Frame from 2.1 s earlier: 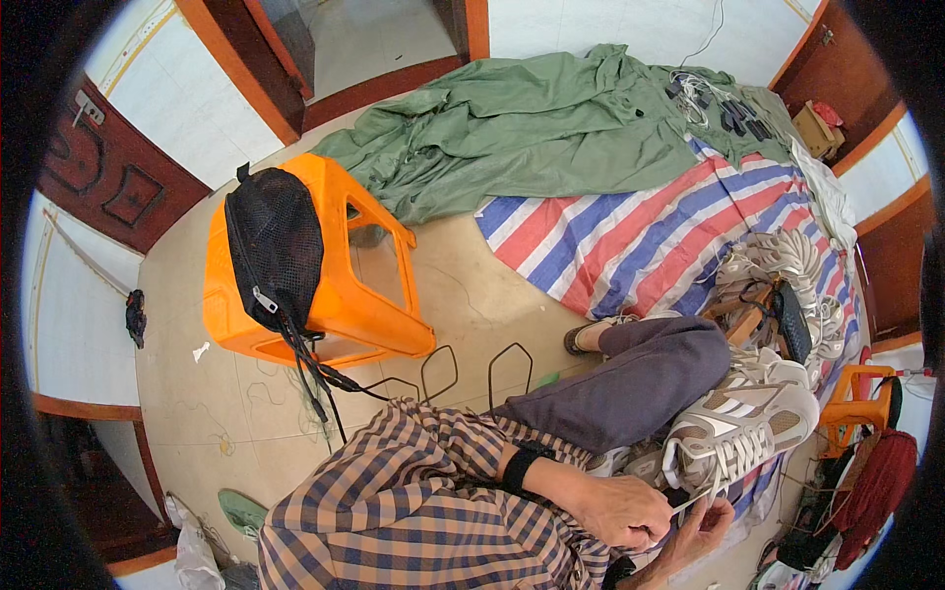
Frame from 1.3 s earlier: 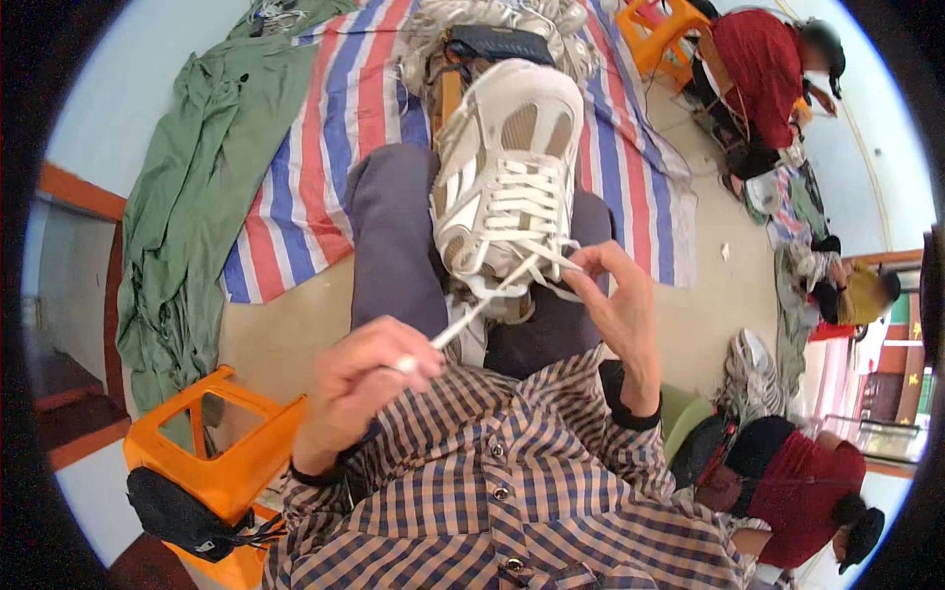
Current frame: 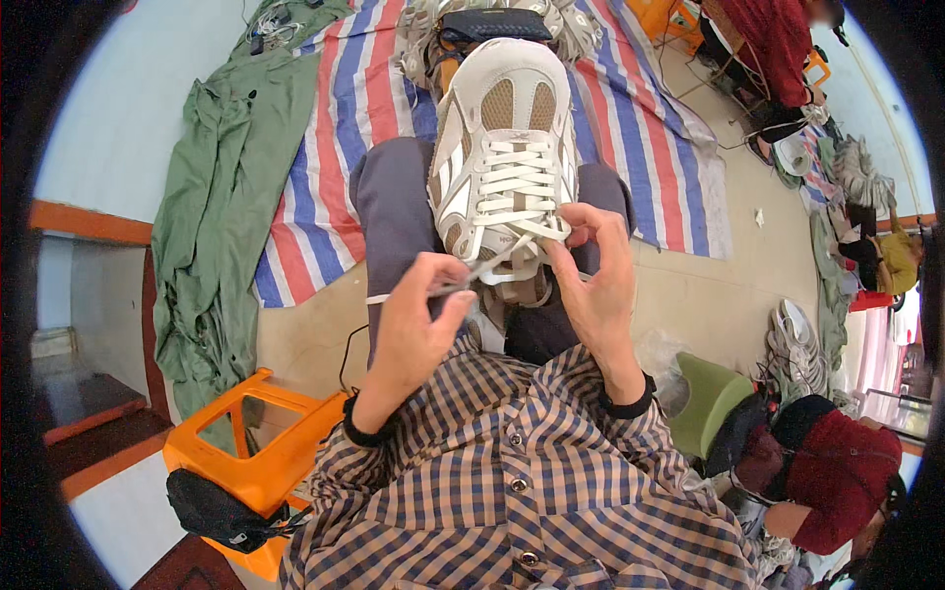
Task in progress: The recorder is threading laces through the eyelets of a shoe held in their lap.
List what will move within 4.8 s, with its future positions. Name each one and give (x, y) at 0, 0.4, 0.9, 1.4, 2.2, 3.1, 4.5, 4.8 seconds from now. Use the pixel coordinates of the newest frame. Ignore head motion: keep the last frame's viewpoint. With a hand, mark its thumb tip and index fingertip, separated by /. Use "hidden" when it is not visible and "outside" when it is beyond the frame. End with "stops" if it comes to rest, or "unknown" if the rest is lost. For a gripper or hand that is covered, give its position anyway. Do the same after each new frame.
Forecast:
left hand: (464, 292)/(458, 273) (489, 314)/(491, 309) (483, 317)/(498, 318) (487, 317)/(500, 320) (492, 319)/(500, 320) (481, 314)/(501, 317) (426, 251)/(421, 224) (467, 236)/(463, 212)
right hand: (556, 243)/(569, 215) (565, 233)/(573, 209) (577, 221)/(591, 185) (557, 241)/(569, 222) (545, 258)/(555, 238) (588, 213)/(586, 200) (552, 234)/(561, 202) (546, 236)/(552, 203)

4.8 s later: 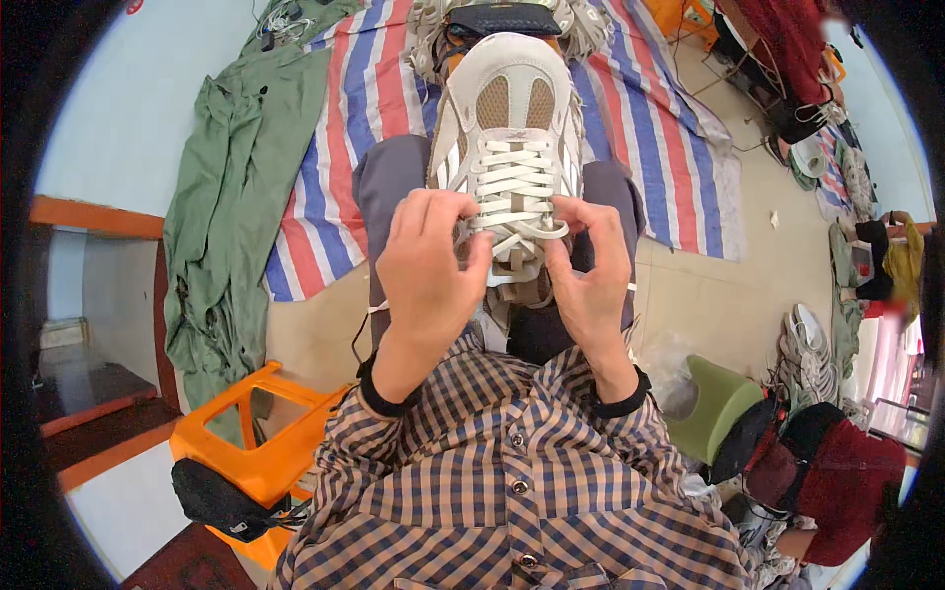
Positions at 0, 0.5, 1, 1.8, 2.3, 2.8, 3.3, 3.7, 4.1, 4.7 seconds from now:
left hand: (473, 233)/(468, 209) (471, 213)/(468, 207) (470, 239)/(467, 211) (465, 291)/(446, 259) (456, 296)/(446, 280) (405, 277)/(423, 302) (453, 295)/(462, 292) (444, 292)/(458, 300) (437, 288)/(452, 298) unknown
right hand: (553, 235)/(560, 201) (554, 235)/(561, 200) (554, 236)/(559, 202) (573, 254)/(586, 219) (562, 326)/(560, 326) (598, 306)/(580, 326) (551, 305)/(560, 279) (583, 307)/(566, 320) (596, 273)/(609, 242) (557, 256)/(561, 241)

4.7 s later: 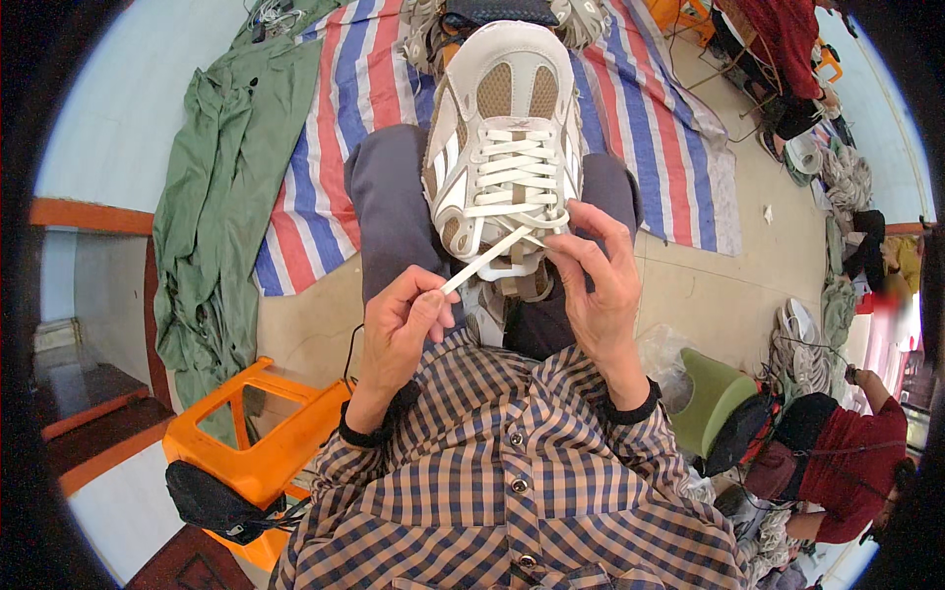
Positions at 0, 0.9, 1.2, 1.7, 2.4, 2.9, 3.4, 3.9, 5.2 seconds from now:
white flat shoelace: (520, 221) (522, 214) (489, 215) (493, 200) (490, 200) (503, 207) (521, 211) (532, 203) (507, 210)
right hand: (554, 250)/(559, 235) (614, 249)/(609, 244) (582, 236)/(593, 215) (542, 226)/(549, 212) (540, 236)/(547, 202) (548, 234)/(558, 211) (569, 228)/(574, 214) (589, 220)/(587, 206) (573, 263)/(588, 216)

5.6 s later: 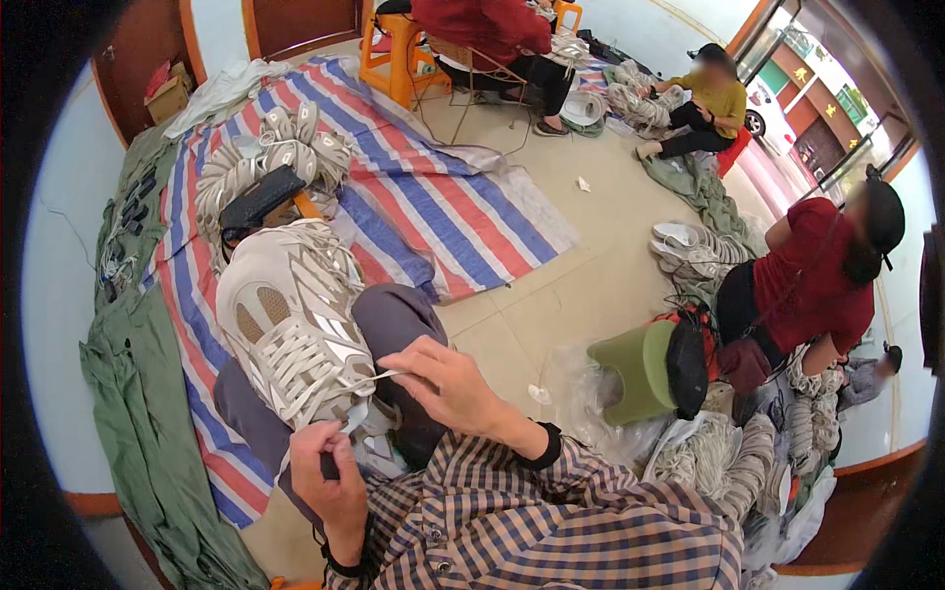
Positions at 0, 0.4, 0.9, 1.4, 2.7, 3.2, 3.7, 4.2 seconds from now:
white flat shoelace: (317, 385) (313, 383) (322, 385) (322, 388) (320, 370) (320, 370) (316, 356) (326, 377)
left hand: (337, 442)/(329, 428) (350, 405)/(356, 385) (347, 416)/(348, 403) (312, 422)/(311, 409) (314, 418)/(311, 404) (318, 416)/(316, 404) (368, 405)/(345, 363) (383, 444)/(375, 416)
right hand: (401, 378)/(389, 359) (409, 409)/(396, 399) (419, 386)/(408, 375) (432, 369)/(425, 361) (414, 384)/(412, 375) (414, 383)/(414, 376) (412, 402)/(402, 397) (381, 354)/(369, 343)

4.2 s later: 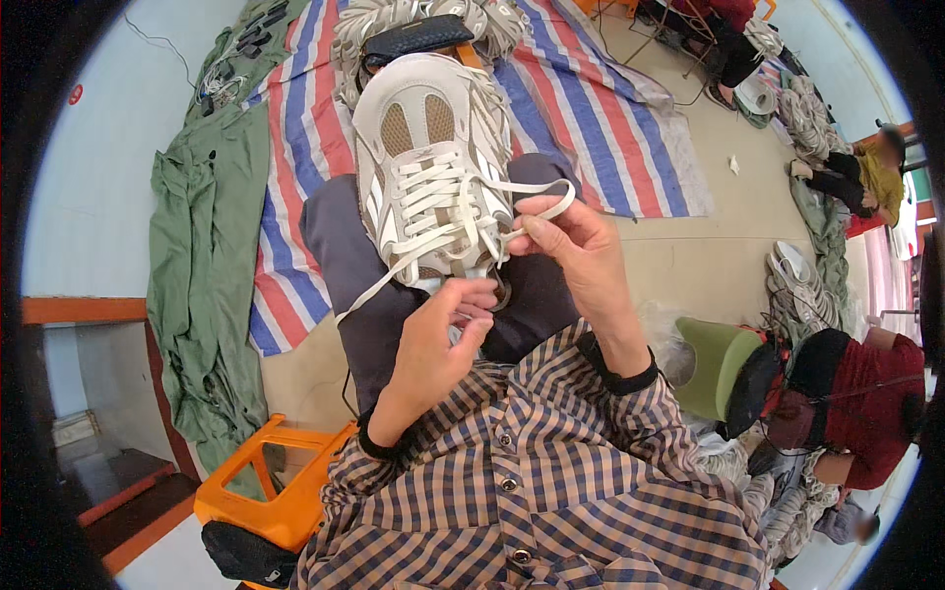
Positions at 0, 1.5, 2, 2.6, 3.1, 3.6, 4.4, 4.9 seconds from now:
left hand: (484, 320)/(489, 287) (474, 289)/(479, 273) (482, 293)/(483, 261) (482, 292)/(474, 254) (485, 292)/(491, 285) (479, 290)/(488, 289) (459, 286)/(464, 282) (462, 284)/(468, 289)
right hand: (534, 223)/(522, 207) (496, 287)/(490, 269) (509, 269)/(505, 259) (539, 214)/(537, 204) (509, 262)/(506, 251) (507, 272)/(505, 261) (490, 282)/(492, 270) (482, 292)/(481, 273)

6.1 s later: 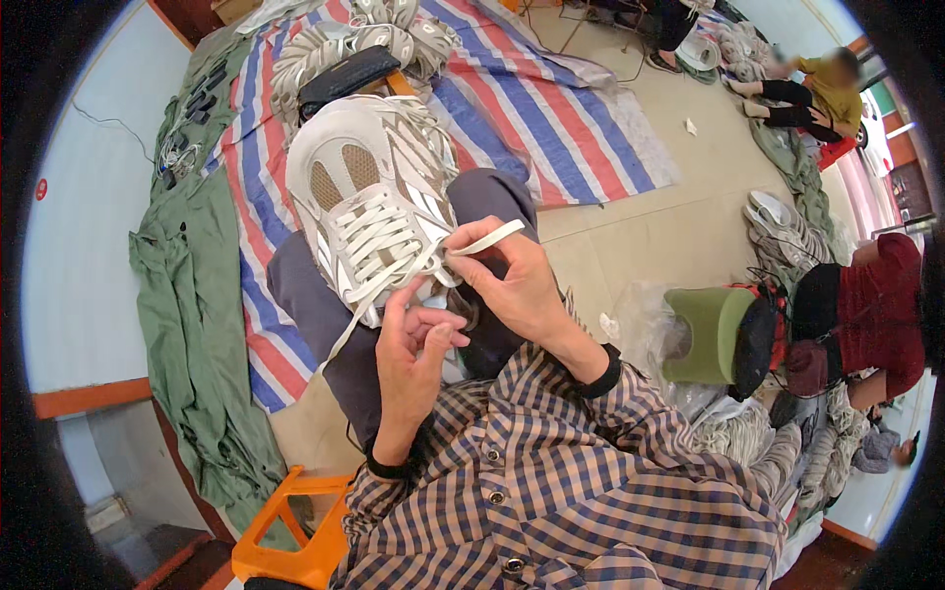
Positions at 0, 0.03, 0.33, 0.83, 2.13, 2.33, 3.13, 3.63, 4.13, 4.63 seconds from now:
white flat shoelace: (402, 261) (403, 260) (392, 263) (393, 259) (398, 252) (389, 256) (411, 255) (409, 259) (424, 272) (417, 274)
left hand: (444, 320)/(421, 279) (446, 320)/(422, 278) (442, 327)/(415, 282) (444, 326)/(412, 278) (432, 302)/(418, 268) (428, 302)/(415, 272) (436, 282)/(431, 273) (442, 297)/(443, 296) (456, 411)/(456, 408) (441, 428)/(438, 422)
right hand: (454, 260)/(456, 246) (456, 260)/(458, 246) (450, 270)/(441, 256) (442, 273)/(441, 252) (445, 283)/(442, 253) (443, 286)/(442, 257) (458, 284)/(452, 250) (471, 286)/(465, 272) (510, 276)/(512, 273) (514, 261)/(517, 255)

